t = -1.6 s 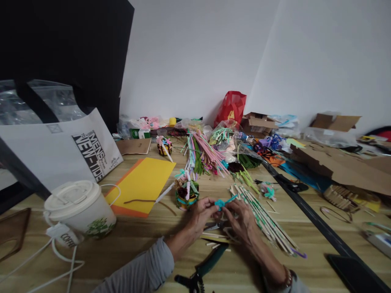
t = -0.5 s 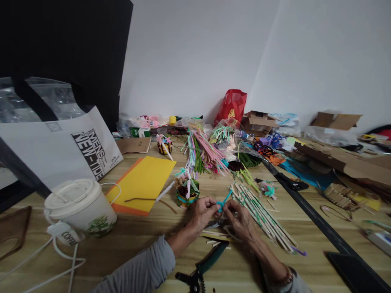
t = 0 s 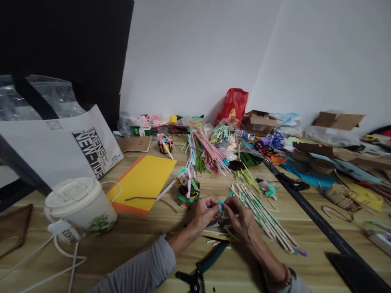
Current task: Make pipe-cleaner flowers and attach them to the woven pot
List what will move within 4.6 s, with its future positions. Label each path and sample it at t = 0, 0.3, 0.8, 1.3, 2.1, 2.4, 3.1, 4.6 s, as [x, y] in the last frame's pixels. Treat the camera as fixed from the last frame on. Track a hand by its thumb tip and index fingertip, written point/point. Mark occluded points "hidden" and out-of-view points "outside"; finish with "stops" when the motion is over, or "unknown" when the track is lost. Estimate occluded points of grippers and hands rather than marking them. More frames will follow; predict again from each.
teal pipe-cleaner flower: [221, 205] [222, 207] [222, 210] [221, 214] [225, 205] [221, 200] [225, 202] [223, 209]
left hand: [225, 206]/[219, 208] [225, 208]/[222, 208] [226, 209]/[222, 209] [224, 214]/[220, 213] [226, 212]/[225, 206] [221, 201]/[220, 203] [225, 208]/[223, 208] [224, 206]/[221, 209]

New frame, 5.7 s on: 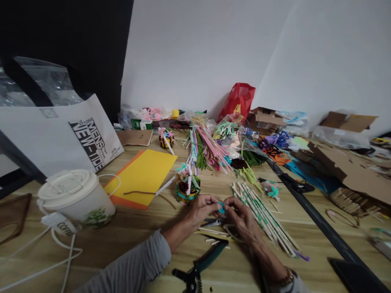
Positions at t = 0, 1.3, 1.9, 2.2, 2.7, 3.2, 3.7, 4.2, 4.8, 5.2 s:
left hand: [224, 206]/[220, 208] [225, 209]/[222, 206] [226, 211]/[223, 208] [226, 213]/[222, 211] [224, 214]/[222, 213] [224, 207]/[220, 208] [219, 199]/[222, 204] [223, 206]/[222, 210] [225, 208]/[223, 211] [225, 209]/[221, 211]

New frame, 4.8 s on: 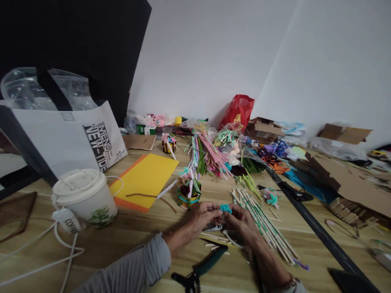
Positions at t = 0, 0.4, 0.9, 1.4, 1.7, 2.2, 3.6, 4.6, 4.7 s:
teal pipe-cleaner flower: [225, 209] [225, 209] [225, 209] [224, 210] [225, 207] [224, 206] [222, 207] [232, 196] [230, 196]
right hand: [224, 213]/[225, 217] [224, 213]/[225, 217] [224, 213]/[224, 217] [223, 214]/[224, 219] [225, 212]/[223, 216] [227, 211]/[224, 214] [227, 209]/[227, 213] [233, 200]/[231, 199] [231, 199]/[230, 200]

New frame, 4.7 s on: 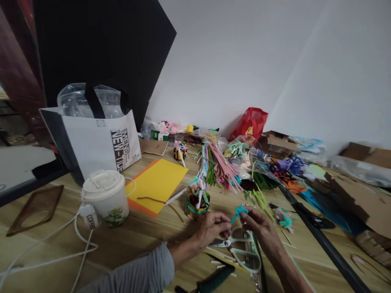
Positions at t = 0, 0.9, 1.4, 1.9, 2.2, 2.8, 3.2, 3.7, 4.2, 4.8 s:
teal pipe-cleaner flower: [241, 211] [215, 193] [216, 193] [214, 195] [206, 197] [203, 200] stops
left hand: [235, 225]/[232, 227] [227, 234]/[225, 238] stops
right hand: [242, 215]/[240, 216] [215, 195]/[212, 193] [215, 196]/[211, 197] [215, 198]/[210, 197] [208, 198]/[205, 198] [207, 199]/[207, 200] [207, 196]/[204, 202] [209, 195]/[208, 198] stops

